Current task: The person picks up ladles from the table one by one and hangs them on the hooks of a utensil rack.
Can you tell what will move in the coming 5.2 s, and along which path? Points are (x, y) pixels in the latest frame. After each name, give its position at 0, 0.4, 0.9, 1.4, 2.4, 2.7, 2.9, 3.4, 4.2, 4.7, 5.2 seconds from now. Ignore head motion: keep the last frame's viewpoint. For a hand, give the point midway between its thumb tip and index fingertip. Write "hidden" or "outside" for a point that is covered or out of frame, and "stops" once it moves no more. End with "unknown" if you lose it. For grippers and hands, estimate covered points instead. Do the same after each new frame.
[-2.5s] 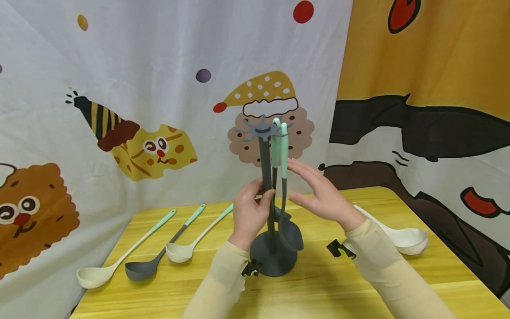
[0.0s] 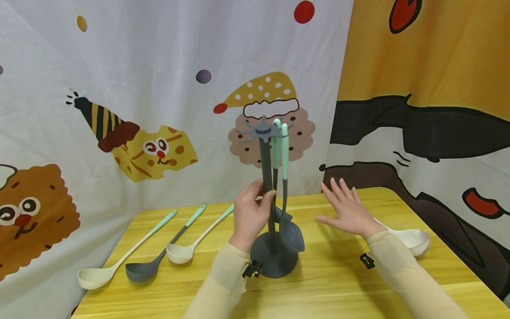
white ladle with wooden handle: (387, 228) (387, 228) (387, 228) (387, 228) (387, 228) (365, 214) (368, 216) (367, 218) (365, 220) (363, 216) (357, 210)

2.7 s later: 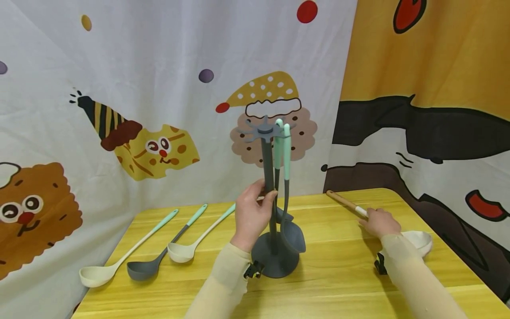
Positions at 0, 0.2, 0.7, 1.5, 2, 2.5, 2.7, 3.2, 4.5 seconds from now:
white ladle with wooden handle: (368, 215) (371, 217) (370, 218) (369, 221) (366, 216) (361, 210) (358, 208) (351, 204) (349, 189)
right hand: (367, 218) (368, 220) (372, 219) (369, 221) (365, 216) (359, 210) (356, 208) (349, 205) (333, 192)

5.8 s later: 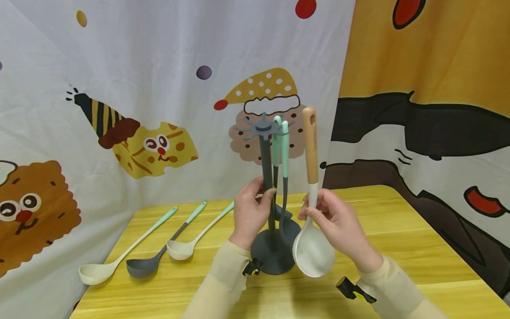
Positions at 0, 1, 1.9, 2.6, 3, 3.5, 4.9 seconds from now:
white ladle with wooden handle: (313, 192) (299, 203) (289, 206) (291, 200) (288, 201) (289, 200) (298, 182)
gray ladle with mint handle: (285, 187) (285, 187) hidden hidden hidden hidden (282, 171)
right hand: (306, 209) (292, 219) (283, 220) (285, 213) (285, 211) (298, 205) (309, 200)

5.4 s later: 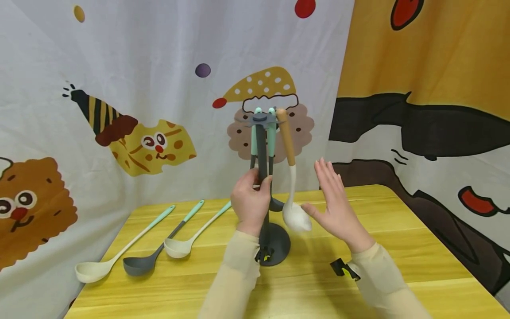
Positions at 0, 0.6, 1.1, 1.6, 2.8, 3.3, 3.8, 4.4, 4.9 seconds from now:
left hand: (269, 176) (273, 175) (273, 176) (273, 176) (273, 175) (267, 178) (247, 179) (234, 181) (231, 182)
right hand: (311, 182) (305, 151) (307, 129) (303, 115) (290, 114) stops

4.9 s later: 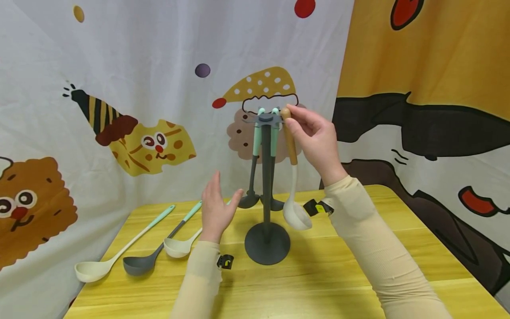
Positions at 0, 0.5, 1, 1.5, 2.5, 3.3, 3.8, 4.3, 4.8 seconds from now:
white ladle with mint handle: (198, 232) (198, 232) (198, 232) (198, 232) (198, 232) (202, 228) (202, 229) (202, 228) (204, 219)
left hand: (230, 182) (225, 184) (221, 188) unknown

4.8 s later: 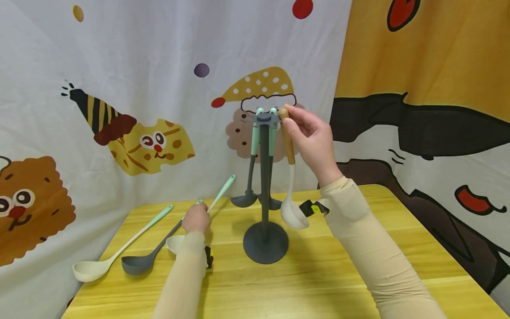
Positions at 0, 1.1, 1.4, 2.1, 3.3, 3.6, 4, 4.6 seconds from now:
white ladle with mint handle: (203, 218) (211, 186) (212, 181) (212, 168) (221, 164) (225, 166) (229, 168) (234, 168)
left hand: (208, 215) (214, 189) (214, 185) (215, 176) (227, 178) (230, 180) (235, 182) (239, 182)

